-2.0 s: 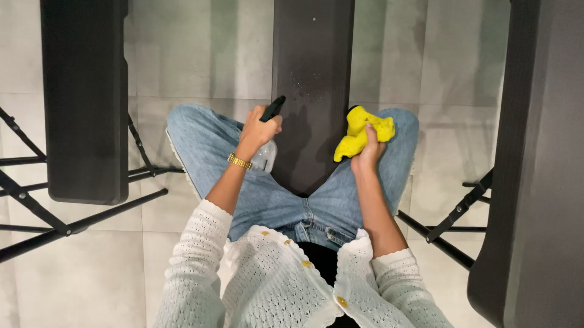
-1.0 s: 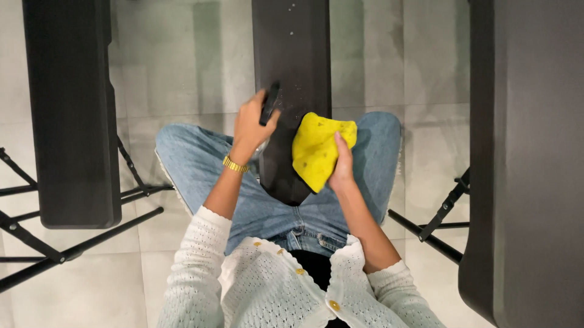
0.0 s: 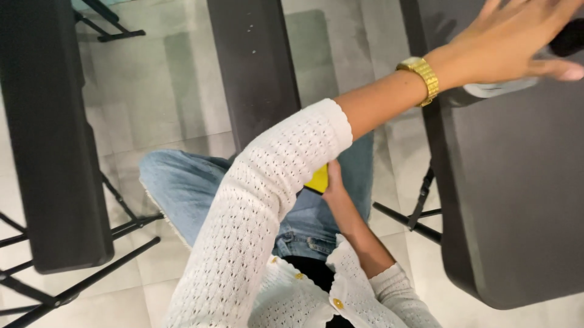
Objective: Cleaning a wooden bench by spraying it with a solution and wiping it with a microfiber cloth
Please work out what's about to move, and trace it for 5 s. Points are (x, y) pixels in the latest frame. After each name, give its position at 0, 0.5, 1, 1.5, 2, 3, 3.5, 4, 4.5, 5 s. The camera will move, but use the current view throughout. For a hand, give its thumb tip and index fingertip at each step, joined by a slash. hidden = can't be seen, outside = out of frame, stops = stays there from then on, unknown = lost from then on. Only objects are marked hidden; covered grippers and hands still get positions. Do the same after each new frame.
yellow and grey microfiber cloth: (318, 179) (335, 134) (287, 126) (259, 133) (265, 134) (252, 163) (255, 173) (288, 160) (305, 144) (295, 159)
left hand: (583, 81)/(581, 1) (232, 92)/(222, 83) (244, 151)/(237, 153) (224, 163)/(237, 157) (224, 161)/(237, 155) (217, 164)/(224, 159) (216, 164)/(225, 161) (235, 153)/(239, 152) stops
right hand: (324, 146)/(311, 144) (340, 120)/(344, 118) (272, 128)/(280, 115) (252, 151)/(240, 130) (257, 153)/(242, 132) (250, 189)/(242, 176) (249, 202)/(239, 188) (291, 187)/(279, 169) (296, 139)/(313, 125) (278, 164)/(299, 137)

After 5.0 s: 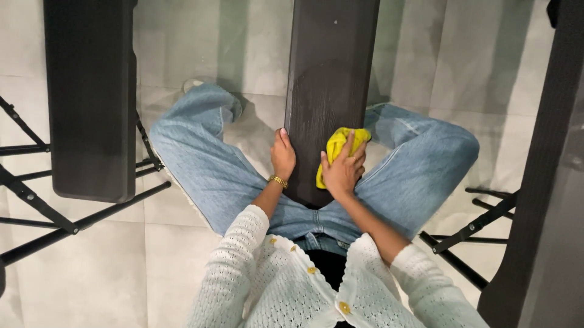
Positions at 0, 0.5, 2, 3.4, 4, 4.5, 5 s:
yellow and grey microfiber cloth: (342, 153) (338, 133) (293, 158) (359, 90) (371, 39) (326, 71) (308, 15)
left hand: (284, 130)/(285, 130) (274, 129)/(279, 126) (250, 135)/(247, 130) (290, 94)/(287, 104) stops
right hand: (323, 153)/(354, 132) (317, 140)/(325, 113) (277, 183)/(282, 166) (348, 86)/(375, 77) (365, 17)/(378, 29) (299, 78)/(305, 46) (283, 25)/(290, 7)

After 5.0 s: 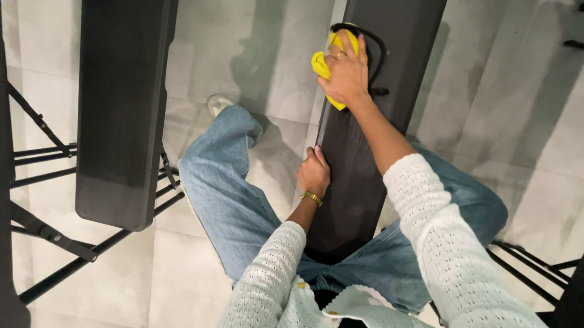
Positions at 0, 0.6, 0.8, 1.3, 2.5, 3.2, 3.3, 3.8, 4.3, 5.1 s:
yellow and grey microfiber cloth: (347, 64) (316, 140) (310, 166) (347, 195) (400, 43) outside (386, 2) (367, 33) stops
left hand: (318, 149)/(315, 156) (253, 166)/(264, 169) (251, 161)/(255, 158) (316, 150)/(313, 148) (329, 92)/(324, 101) (329, 91)/(325, 100) (329, 92)/(324, 100) (328, 93)/(323, 102) (329, 91)/(323, 101) (331, 90)/(325, 96)
right hand: (321, 76)/(330, 58) (293, 161)/(305, 149) (292, 185)/(300, 173) (339, 222)/(333, 202) (373, 53)/(380, 18) outside (350, 6)/outside (410, 78)/(434, 71) (410, 81)/(414, 88) (418, 92)/(404, 108)

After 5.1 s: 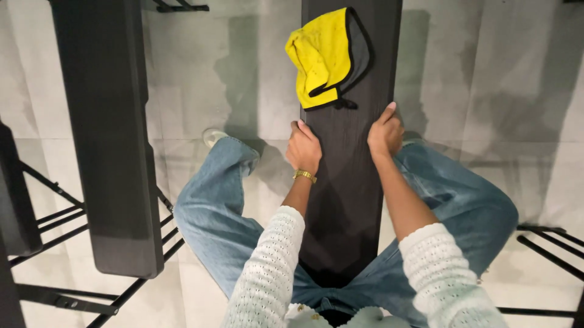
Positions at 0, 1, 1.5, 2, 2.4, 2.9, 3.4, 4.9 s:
yellow and grey microfiber cloth: (328, 58) outside (302, 39) (317, 65) outside outside outside outside
left hand: (301, 122)/(300, 126) outside (319, 19)/(298, 25) (337, 71)/(315, 44) outside outside outside outside
right hand: (394, 105)/(386, 119) (388, 113)/(385, 122) (389, 113)/(384, 126) (390, 111)/(384, 123) (387, 115)/(385, 123) (384, 116)/(380, 125) stops

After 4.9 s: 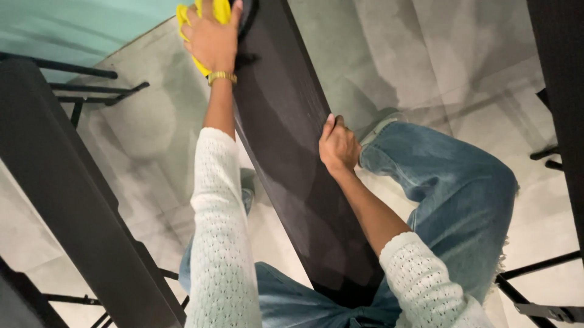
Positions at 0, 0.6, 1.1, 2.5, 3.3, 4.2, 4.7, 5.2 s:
yellow and grey microfiber cloth: (215, 29) (217, 70) (256, 136) (342, 235) (335, 127) (384, 186) (376, 243) (330, 178)
left hand: (239, 4)/outside (227, 66)/(207, 72) (269, 138)/(244, 139) (370, 252)/(362, 230) (295, 209)/(278, 203) (296, 211)/(281, 206) (291, 213)/(284, 205) (287, 216)/(282, 204)
right hand: (331, 119)/(336, 127) (332, 117)/(335, 126) (336, 108)/(339, 120) (360, 230)/(359, 217) (322, 117)/(349, 101) (378, 161)/(370, 158) (347, 259)/(354, 231) (311, 203)/(292, 184)

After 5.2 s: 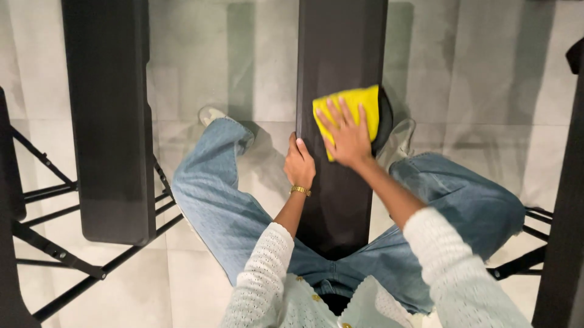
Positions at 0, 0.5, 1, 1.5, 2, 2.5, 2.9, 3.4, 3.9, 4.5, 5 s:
yellow and grey microfiber cloth: (352, 120) (348, 66) (343, 164) (327, 208) (336, 208) (366, 171) (371, 163) (356, 183) (359, 117) (362, 77) (342, 149)
left hand: (299, 141)/(295, 134) (298, 141)/(292, 133) (293, 139)/(293, 132) (288, 153)/(292, 145) (289, 176)/(294, 173) (291, 178)/(299, 185) (290, 177)/(295, 184) (290, 178)/(295, 183) (291, 179)/(298, 188) (292, 181)/(297, 191) (289, 178)/(295, 187)
right hand: (324, 138)/(317, 113) (317, 82)/(314, 53) (315, 180)/(312, 157) (318, 244)/(297, 237) (315, 233)/(309, 209) (357, 165)/(372, 165) (365, 160)/(380, 158) (328, 190)/(342, 166) (337, 119)/(360, 94) (329, 84)/(328, 60) (317, 165)/(311, 149)

